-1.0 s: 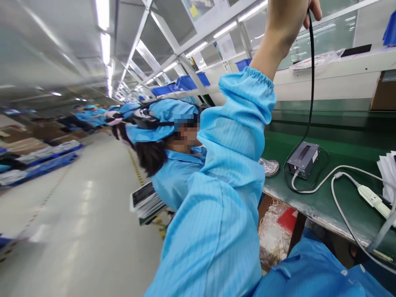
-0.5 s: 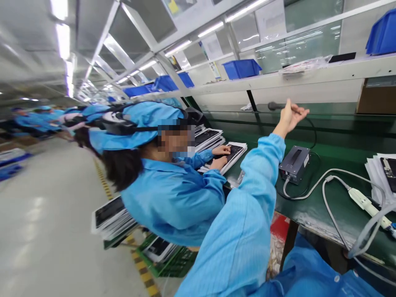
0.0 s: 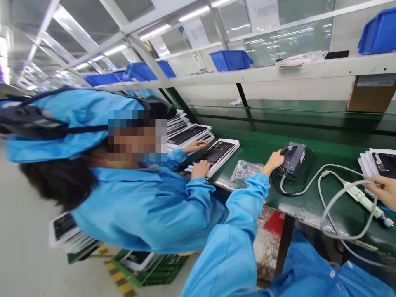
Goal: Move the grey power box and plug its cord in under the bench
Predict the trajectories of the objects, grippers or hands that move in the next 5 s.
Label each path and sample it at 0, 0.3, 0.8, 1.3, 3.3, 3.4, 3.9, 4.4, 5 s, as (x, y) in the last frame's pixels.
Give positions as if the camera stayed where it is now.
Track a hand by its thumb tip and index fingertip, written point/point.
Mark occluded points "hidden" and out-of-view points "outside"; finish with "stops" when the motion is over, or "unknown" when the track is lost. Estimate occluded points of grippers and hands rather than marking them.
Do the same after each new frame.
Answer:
grey power box: (292, 159) (292, 158) (293, 158) (291, 160) outside outside outside outside outside
black power cord with plug: (286, 150) (293, 151) (292, 149) (287, 153) outside outside outside outside outside
white electric screwdriver with grey cable: (365, 202) (363, 199) (326, 163) stops
left hand: (287, 152)/(284, 152) (296, 156)/(289, 150) (294, 155)/(289, 155) (288, 160)/(285, 160) outside outside outside outside outside
right hand: (363, 181)/(362, 186) (342, 165)/(350, 167) (395, 281)/outside unknown

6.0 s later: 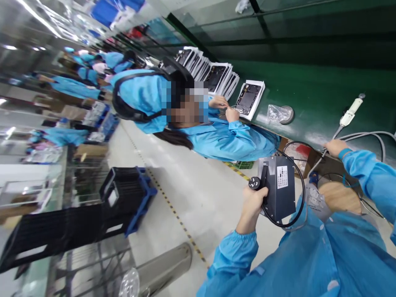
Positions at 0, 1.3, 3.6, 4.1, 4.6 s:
grey power box: (279, 187) (284, 147) (313, 139) (304, 120) (304, 118)
black power cord with plug: (255, 183) (275, 140) (86, 246) (150, 190) (181, 163)
left hand: (266, 191)/(264, 188) (281, 152)/(281, 148) (115, 265)/(116, 267) unknown
right hand: (324, 144)/(327, 140) (297, 170)/(300, 162) (317, 139)/(314, 144) (308, 125)/(307, 127) (321, 129)/(318, 135)

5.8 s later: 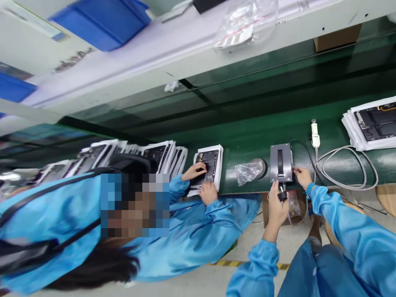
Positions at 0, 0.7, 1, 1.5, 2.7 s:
black power cord with plug: (282, 195) (281, 195) (280, 197) (283, 197) (333, 259)
left hand: (286, 194)/(281, 184) (281, 195)/(279, 183) (281, 196)/(278, 185) (282, 197)/(283, 193) (337, 249)/(336, 235)
right hand: (292, 167)/(293, 168) (291, 178)/(290, 182) (288, 181)/(288, 180) (285, 188)/(284, 181) (335, 237)/(336, 237)

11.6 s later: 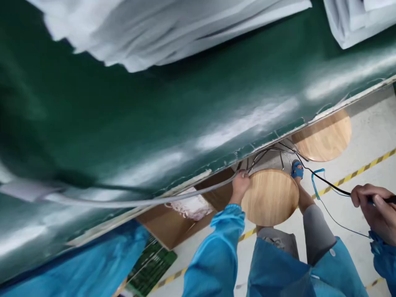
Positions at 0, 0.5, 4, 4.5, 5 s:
black power cord with plug: (371, 198) (371, 173) hidden hidden (335, 245)
left hand: (250, 167)/(248, 170) (288, 184)/(289, 182) unknown
right hand: (377, 199)/(364, 194) (358, 201)/(336, 198) unknown

